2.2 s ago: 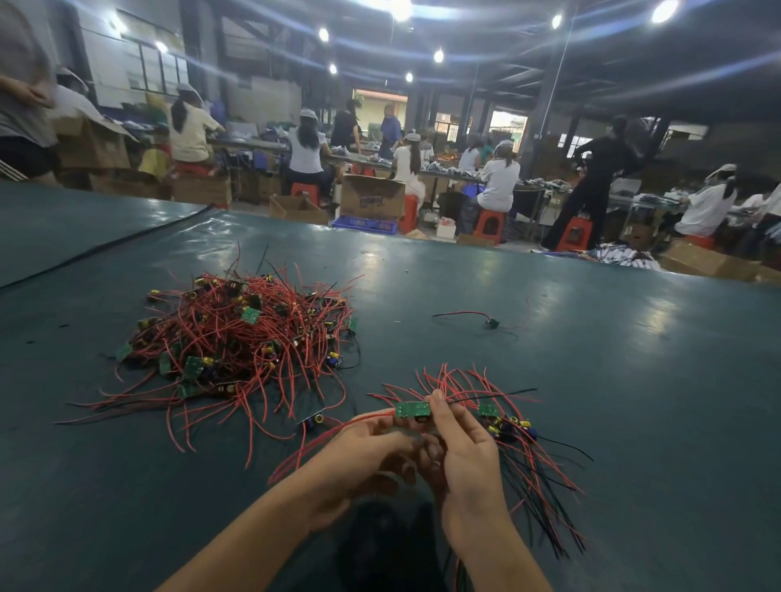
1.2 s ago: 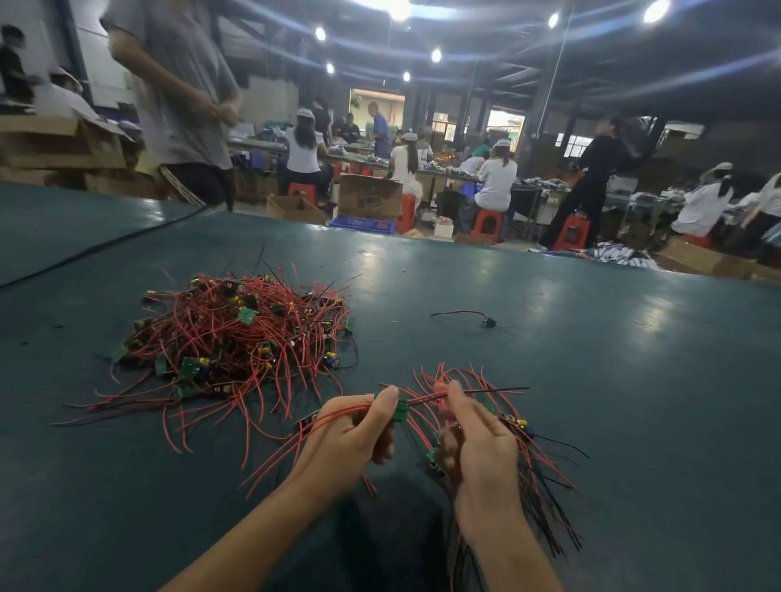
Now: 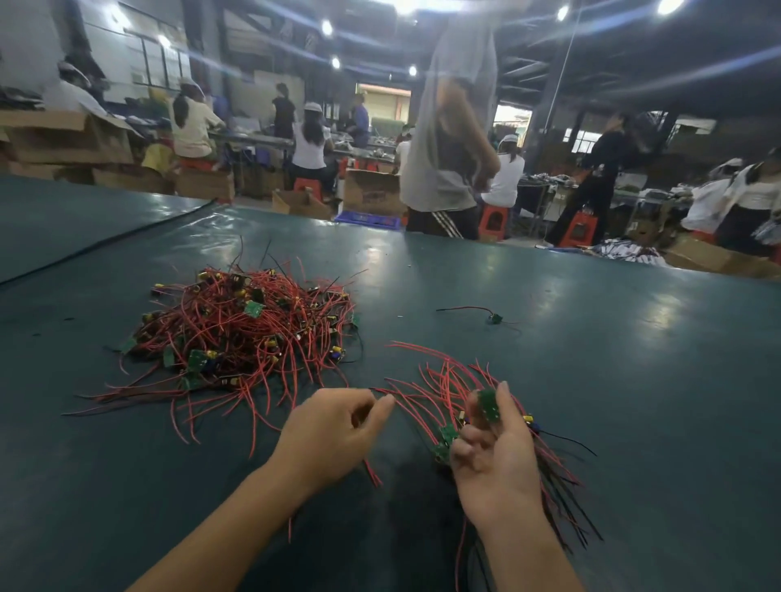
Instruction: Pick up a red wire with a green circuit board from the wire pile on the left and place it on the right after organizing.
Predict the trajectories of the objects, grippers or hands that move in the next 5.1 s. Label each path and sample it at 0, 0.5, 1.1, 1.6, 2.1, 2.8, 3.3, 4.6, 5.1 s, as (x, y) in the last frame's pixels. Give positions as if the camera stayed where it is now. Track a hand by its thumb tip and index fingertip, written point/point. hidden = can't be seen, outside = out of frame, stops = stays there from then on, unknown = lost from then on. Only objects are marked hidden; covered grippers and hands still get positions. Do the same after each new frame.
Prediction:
red wire with green circuit board: (328, 417) (337, 418) (387, 449) (398, 407) (409, 415) (404, 417) (412, 418) (361, 358) (405, 417)
left hand: (391, 394)/(368, 431) (331, 408)/(344, 391) (404, 426)/(401, 411) (412, 441)/(416, 419) (411, 413)/(409, 421) (410, 409)/(411, 414) (417, 411)/(416, 416) (363, 367)/(372, 362) (408, 421)/(422, 392)
right hand: (493, 379)/(479, 392) (477, 406)/(466, 398) (402, 392)/(395, 402) (426, 388)/(406, 396) (414, 399)/(399, 418) (481, 384)/(473, 391) (461, 386)/(442, 391) (533, 372)/(497, 369) (406, 399)/(392, 427)

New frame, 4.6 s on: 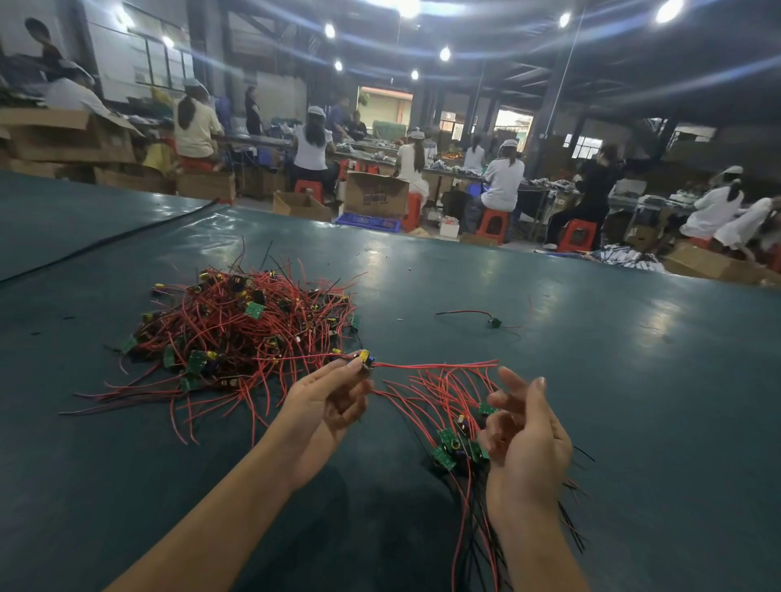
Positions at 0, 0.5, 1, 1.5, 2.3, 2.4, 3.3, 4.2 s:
red wire with green circuit board: (361, 360) (404, 420) (416, 414) (417, 402) (406, 394) (418, 403) hidden hidden
left hand: (363, 369)/(372, 364) (407, 424)/(421, 395) (439, 442)/(435, 446) (403, 385)/(411, 436) (391, 374)/(381, 429) (400, 381)/(390, 438) (352, 387)/(339, 371) (314, 368)/(314, 350)
right hand: (532, 377)/(496, 373) (405, 402)/(390, 430) (423, 395)/(405, 405) (440, 393)/(423, 398) (464, 383)/(451, 395) (436, 390)/(418, 408) (463, 404)/(444, 402) (446, 405)/(436, 398)

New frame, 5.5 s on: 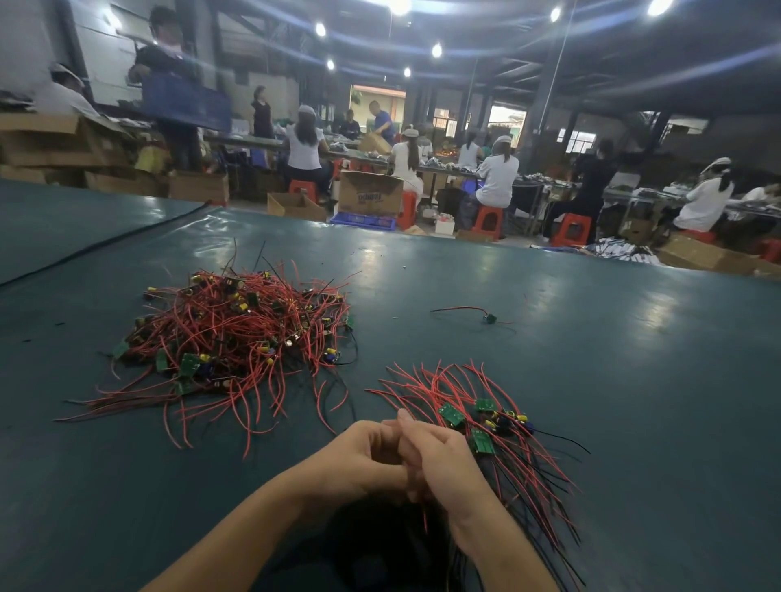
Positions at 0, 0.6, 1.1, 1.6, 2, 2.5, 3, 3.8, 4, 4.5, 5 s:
red wire with green circuit board: (412, 476) (405, 415) (400, 369) (398, 390) (391, 384) (403, 413) (405, 424) (401, 415) (394, 407) (344, 364) (402, 434)
left hand: (432, 477)/(431, 478) (424, 473)/(411, 484) (406, 405)/(418, 442) (386, 380)/(396, 394) (387, 382)/(396, 395) (411, 397)/(406, 437) (415, 407)/(396, 457) (413, 399)/(404, 450) (405, 391)/(411, 423) (353, 357)/(357, 368) (423, 414)/(409, 447)
right hand: (395, 411)/(383, 453) (390, 433)/(381, 442) (417, 402)/(405, 386) (422, 399)/(420, 396) (408, 391)/(388, 421) (403, 400)/(384, 408) (477, 385)/(462, 384) (495, 383)/(482, 385) (497, 381)/(482, 384) (494, 372)/(445, 384) (404, 399)/(391, 416)

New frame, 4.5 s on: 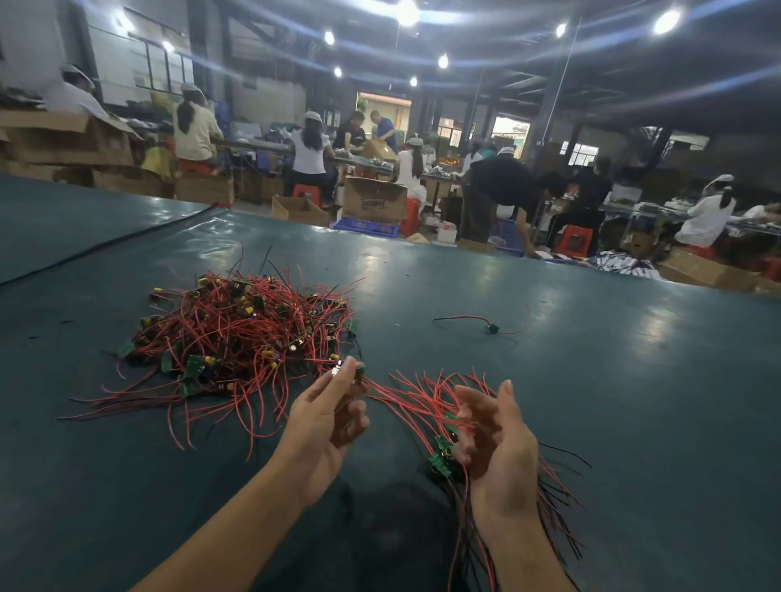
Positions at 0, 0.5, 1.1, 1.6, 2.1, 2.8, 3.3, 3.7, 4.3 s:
red wire with green circuit board: (350, 371) (406, 443) (407, 414) (397, 409) (407, 424) (477, 414) (492, 428) hidden hidden
left hand: (359, 365)/(363, 375) (428, 424)/(412, 455) (415, 397)/(403, 446) (406, 397)/(391, 452) (420, 413)/(400, 456) (413, 407)/(423, 458) (396, 404)/(407, 447) (332, 380)/(331, 349) (344, 365)/(359, 361)
right hand: (499, 384)/(450, 394) (408, 408)/(395, 424) (414, 401)/(397, 408) (448, 386)/(432, 412) (465, 387)/(441, 388) (487, 406)/(461, 409) (472, 418)/(463, 411) (448, 411)/(441, 401) (432, 411)/(420, 403)

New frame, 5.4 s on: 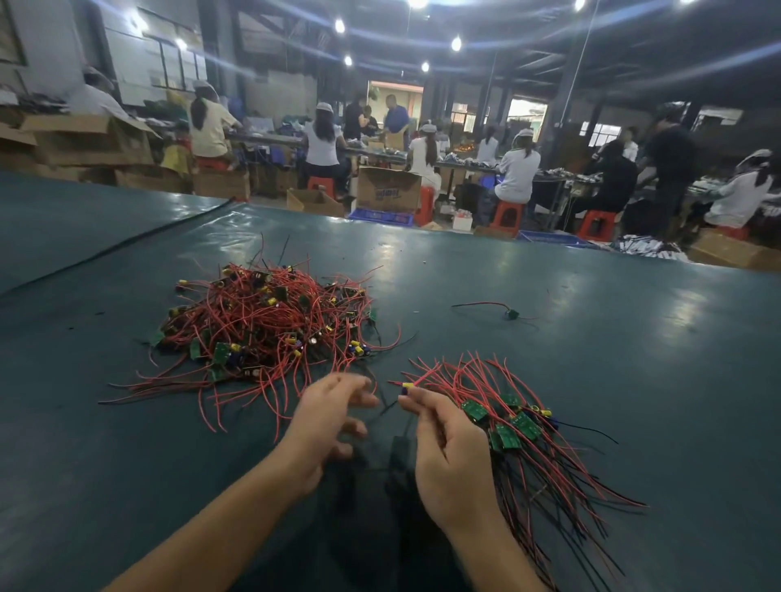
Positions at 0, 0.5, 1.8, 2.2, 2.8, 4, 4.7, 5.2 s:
red wire with green circuit board: (405, 389) (379, 381) (403, 417) (405, 422) (409, 421) (393, 393) (394, 408) (385, 406)
left hand: (363, 379)/(373, 383) (389, 385)/(394, 388) (408, 398)/(420, 429) (415, 402)/(412, 455) (420, 403)/(414, 455) (392, 385)/(405, 398) (395, 390)/(410, 420) (406, 394)/(411, 440)
right hand: (422, 408)/(402, 386) (385, 436)/(366, 421) (410, 398)/(392, 406) (465, 384)/(452, 385) (420, 393)/(400, 411) (396, 402)/(388, 394) (412, 395)/(389, 406) (419, 384)/(390, 406)

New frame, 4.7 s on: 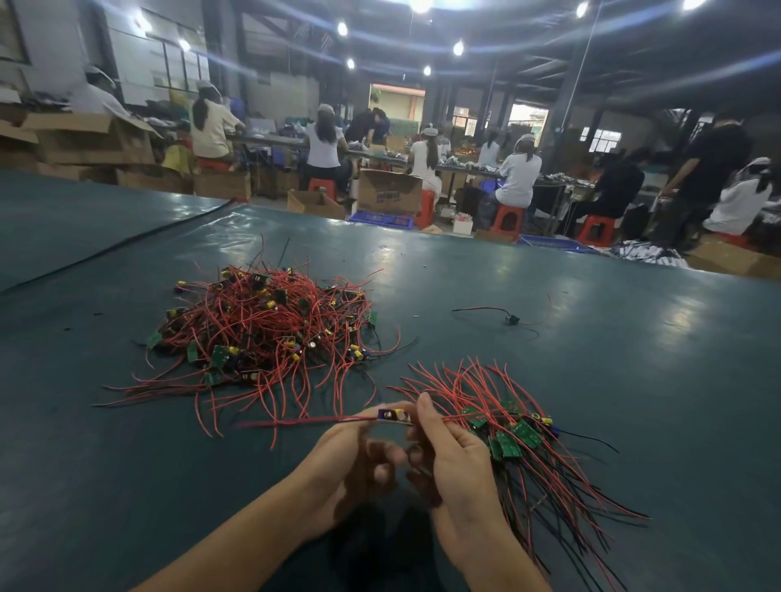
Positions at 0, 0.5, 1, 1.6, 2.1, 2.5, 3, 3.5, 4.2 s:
red wire with green circuit board: (393, 415) (384, 413) (371, 404) (398, 415) (394, 415) (524, 413) (511, 430) hidden hidden
red wire with green circuit board: hidden hidden hidden hidden hidden hidden hidden (330, 337) (433, 381)
left hand: (394, 397)/(409, 428) (405, 402)/(410, 448) (387, 386)/(384, 447) (410, 398)/(397, 456) (420, 422)/(420, 452) (386, 419)/(387, 407) (324, 398)/(311, 374) (341, 384)/(346, 385) (418, 451)/(426, 446)
right hand: (411, 402)/(388, 413) (419, 392)/(389, 413) (482, 373)/(449, 381) (474, 380)/(437, 384) (412, 398)/(394, 428) (520, 383)/(502, 394) (493, 418)/(514, 371) (456, 403)/(469, 369) (438, 395)/(425, 405)

